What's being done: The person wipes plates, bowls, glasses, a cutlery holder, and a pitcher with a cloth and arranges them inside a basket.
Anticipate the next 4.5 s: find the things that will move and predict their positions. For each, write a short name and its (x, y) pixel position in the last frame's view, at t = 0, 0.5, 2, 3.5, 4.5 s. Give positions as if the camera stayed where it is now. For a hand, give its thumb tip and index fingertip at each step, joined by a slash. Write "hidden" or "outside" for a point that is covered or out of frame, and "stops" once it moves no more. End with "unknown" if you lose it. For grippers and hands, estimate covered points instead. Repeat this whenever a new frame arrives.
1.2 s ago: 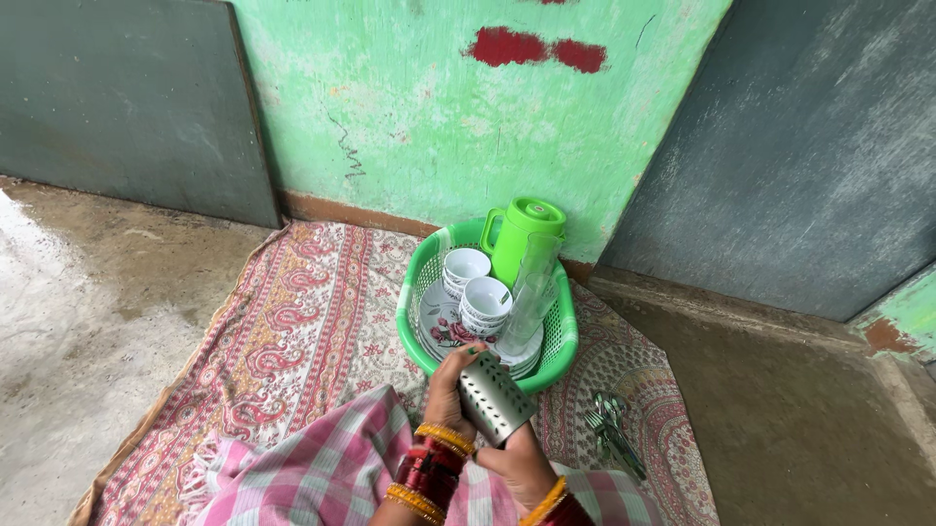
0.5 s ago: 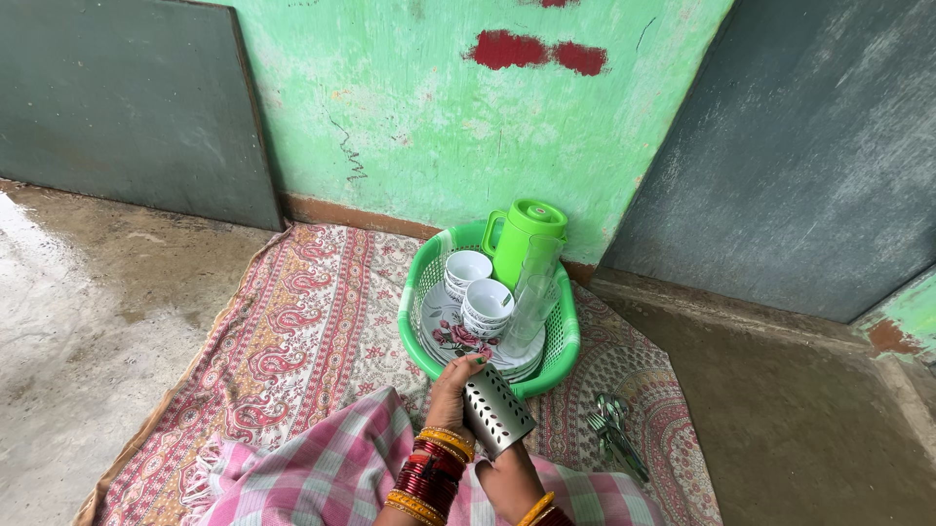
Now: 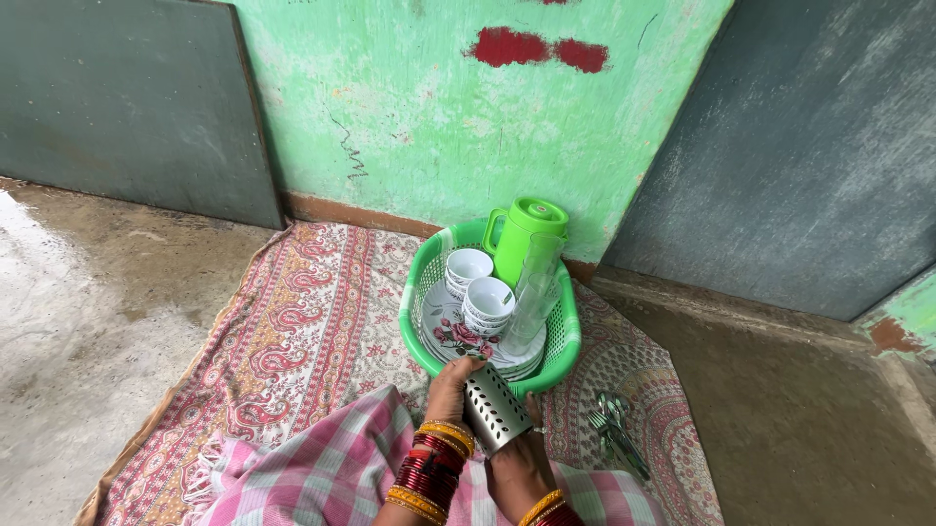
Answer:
perforated steel cutlery holder: (496, 406) (486, 395) hidden (495, 369) (433, 300)
green cloth: hidden (518, 437) (527, 367) (528, 422) (442, 334)
left hand: (474, 361)/(476, 362) (456, 355)/(461, 357) (501, 378)/(513, 366) (507, 393)/(482, 347) (458, 359)/(429, 334)
right hand: (492, 454)/(478, 424) (495, 438)/(498, 404) (490, 410)/(507, 390) (518, 396)/(514, 377) (439, 305)/(447, 301)

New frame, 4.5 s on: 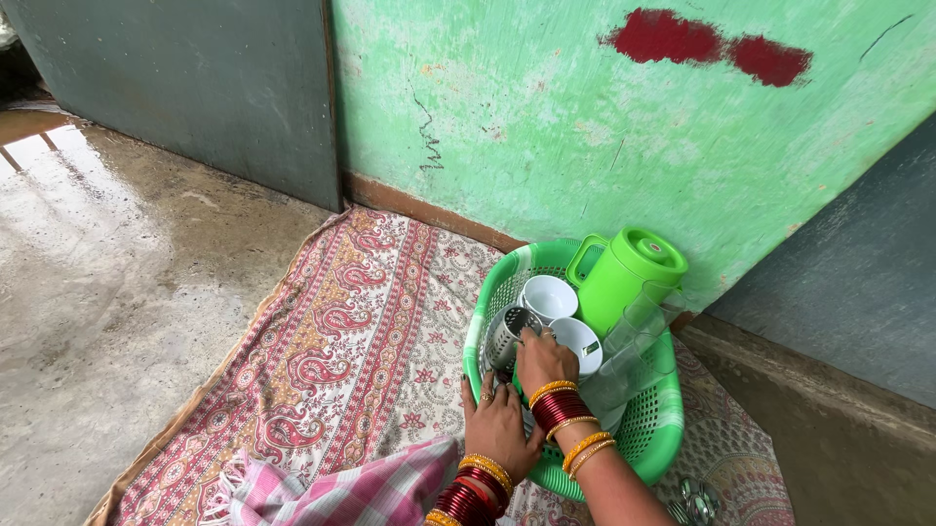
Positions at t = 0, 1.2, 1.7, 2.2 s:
green cloth: (519, 383) (672, 490) outside outside
left hand: (540, 425)/(505, 383) (645, 463)/(636, 462) (710, 499)/(715, 492) outside/(717, 470)
right hand: (520, 346)/(529, 342) (718, 468)/(685, 446) outside/(717, 522) outside

